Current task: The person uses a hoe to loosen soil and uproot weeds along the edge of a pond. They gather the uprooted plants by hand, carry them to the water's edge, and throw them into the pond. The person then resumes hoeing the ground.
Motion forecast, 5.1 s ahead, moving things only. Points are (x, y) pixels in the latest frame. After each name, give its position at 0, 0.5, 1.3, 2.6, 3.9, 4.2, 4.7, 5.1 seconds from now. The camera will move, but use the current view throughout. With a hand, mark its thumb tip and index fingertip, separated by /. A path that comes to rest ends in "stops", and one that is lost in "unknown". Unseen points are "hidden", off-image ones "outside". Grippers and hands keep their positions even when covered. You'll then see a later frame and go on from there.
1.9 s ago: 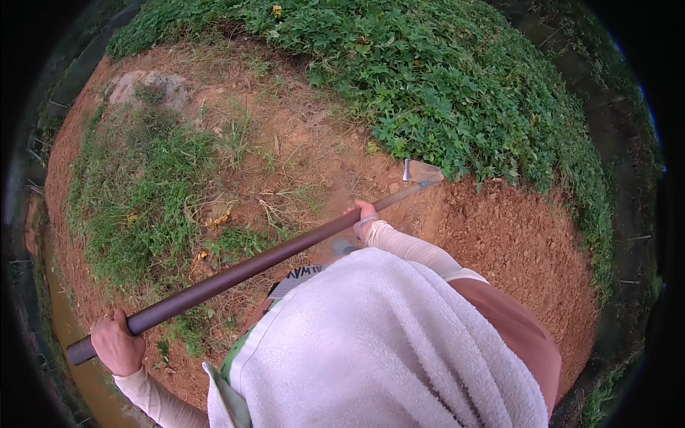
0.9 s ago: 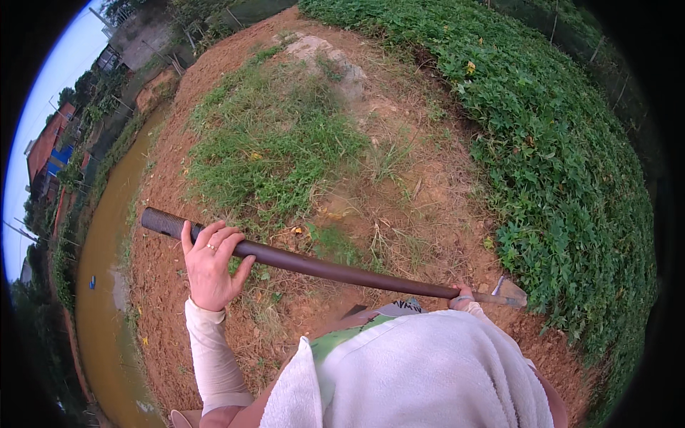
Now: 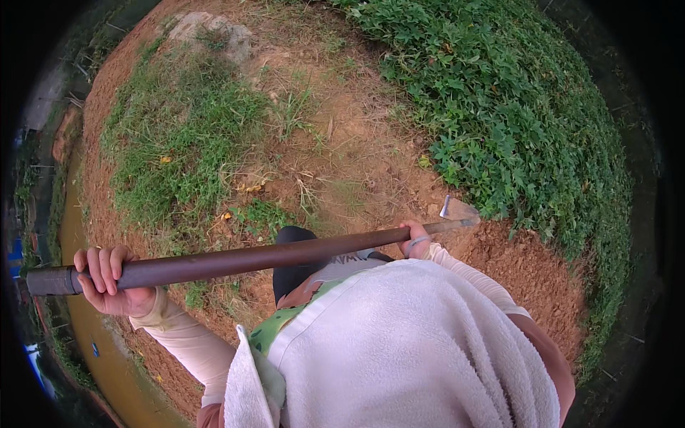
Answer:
long-handled hoe: (305, 251) (301, 207) (264, 95) (374, 43) (375, 38) (375, 33) (371, 34) (374, 41)
left hand: (78, 281)/(79, 273) (101, 197)/(106, 207) (122, 23)/(126, 30) outside outside outside outside outside
right hand: (401, 222)/(405, 223) (378, 208)/(380, 209) (368, 148)/(367, 153) (399, 107)/(395, 110) (416, 98)/(414, 101) (406, 77)/(404, 81) (408, 90)/(406, 99) (415, 90)/(411, 94)

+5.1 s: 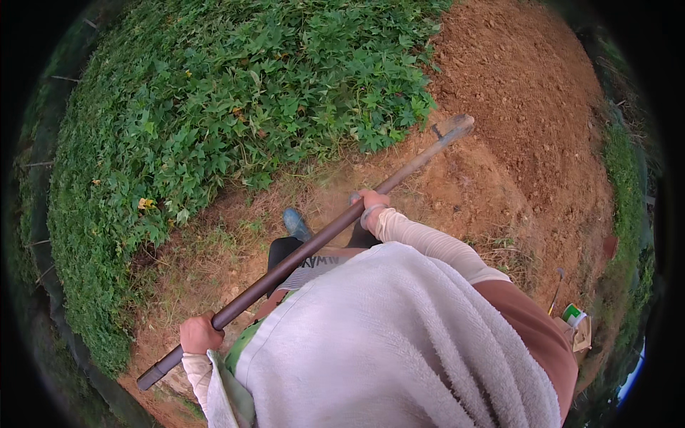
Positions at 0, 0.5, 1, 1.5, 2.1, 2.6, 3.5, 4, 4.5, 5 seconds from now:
long-handled hoe: (316, 244) (273, 258) (313, 240) (230, 267) (233, 264) (271, 260) (216, 300) (197, 320) (213, 316) (258, 306)
left hand: (216, 329)/(213, 324) (177, 357)/(175, 354) (224, 308)/(221, 304) (137, 327)/(137, 328) (135, 326)/(133, 326) (204, 325)/(202, 323) (139, 372)/(138, 371) (99, 389)/(96, 388) (86, 346)/(83, 346) (114, 313)/(113, 312)
right hand: (362, 190)/(364, 194) (314, 207)/(316, 209) (386, 173)/(388, 176) (287, 216)/(289, 218) (286, 219)/(289, 221) (323, 195)/(327, 195) (277, 227)/(280, 229) (250, 258)/(255, 258) (289, 263)/(291, 263) (330, 271)/(333, 269)

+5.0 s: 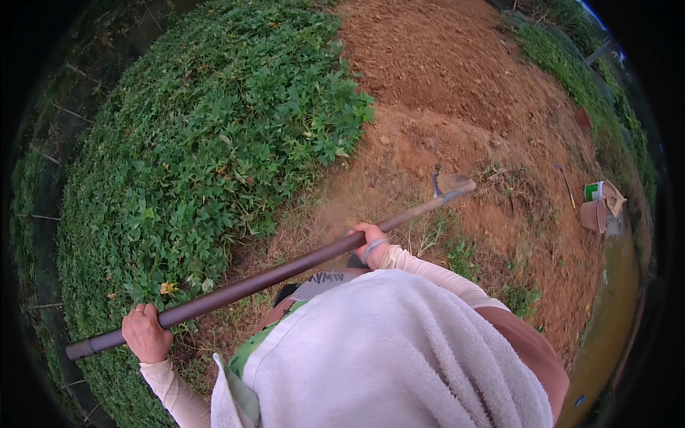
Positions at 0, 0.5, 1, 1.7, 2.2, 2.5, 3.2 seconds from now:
long-handled hoe: (305, 262) (248, 219) (256, 250) (327, 166) (460, 60) (535, 125) (521, 151)
left hand: (153, 324)/(151, 318) (167, 394)/(165, 391) (211, 409)/(208, 406) (289, 152)/(290, 151) (420, 53)/(436, 52) (267, 162)/(266, 152) (299, 145)/(299, 146)
right hand: (356, 223)/(358, 224) (253, 188)/(259, 190) (257, 215)/(260, 216) (386, 157)/(386, 138) (448, 62)/(456, 58) (559, 89)/(563, 95) (577, 133)/(577, 137)

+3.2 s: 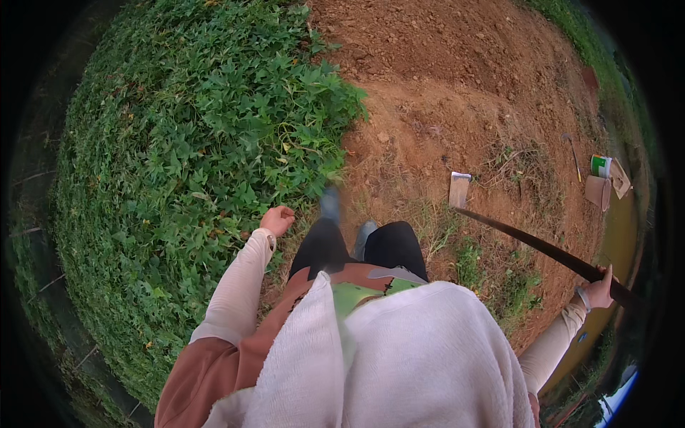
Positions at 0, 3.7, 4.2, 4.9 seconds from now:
bunch of leafy vines with reddish roots: hidden (263, 157) (265, 167) (305, 195)
left hand: (292, 219)/(291, 216) (187, 212)/(193, 199) (240, 222)/(236, 218) (306, 245)/(298, 241)

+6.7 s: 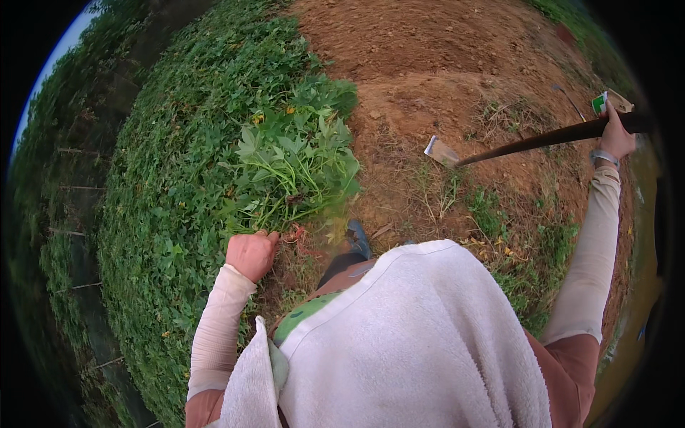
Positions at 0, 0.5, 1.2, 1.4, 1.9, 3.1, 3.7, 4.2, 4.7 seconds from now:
long-handled hoe: (551, 138) (559, 137) (565, 143) (568, 154) (599, 216) (596, 297) (610, 321) (608, 305) (608, 300)
bunch of leafy vines with reddish roots: (291, 180) (307, 202) (327, 208) (317, 220) (328, 204) (326, 222) (360, 243) (360, 345) (317, 361)
left hand: (273, 243)/(269, 243) (281, 282)/(286, 269) (330, 252)/(325, 250) (317, 262)/(311, 260) (316, 241)/(310, 235) (325, 268)/(322, 269) (354, 289)/(350, 287) (327, 390)/(317, 389) (251, 394)/(244, 391)
right hand: (608, 101)/(612, 107) (615, 105)/(619, 111) (610, 113)/(614, 116) (611, 131)/(612, 129) unknown

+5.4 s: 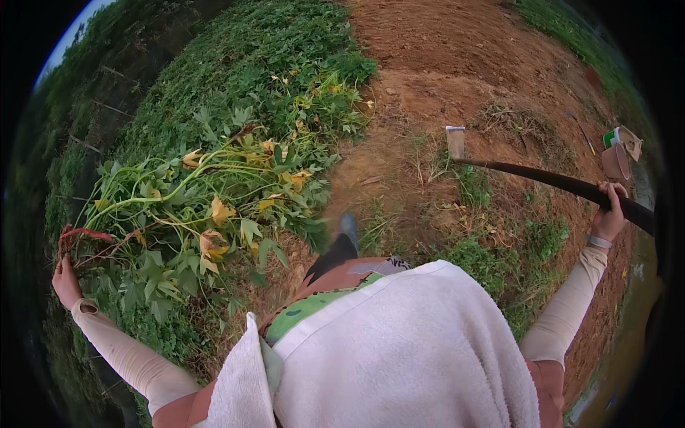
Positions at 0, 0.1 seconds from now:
bunch of leafy vines with reddish roots: (193, 203) (189, 217)

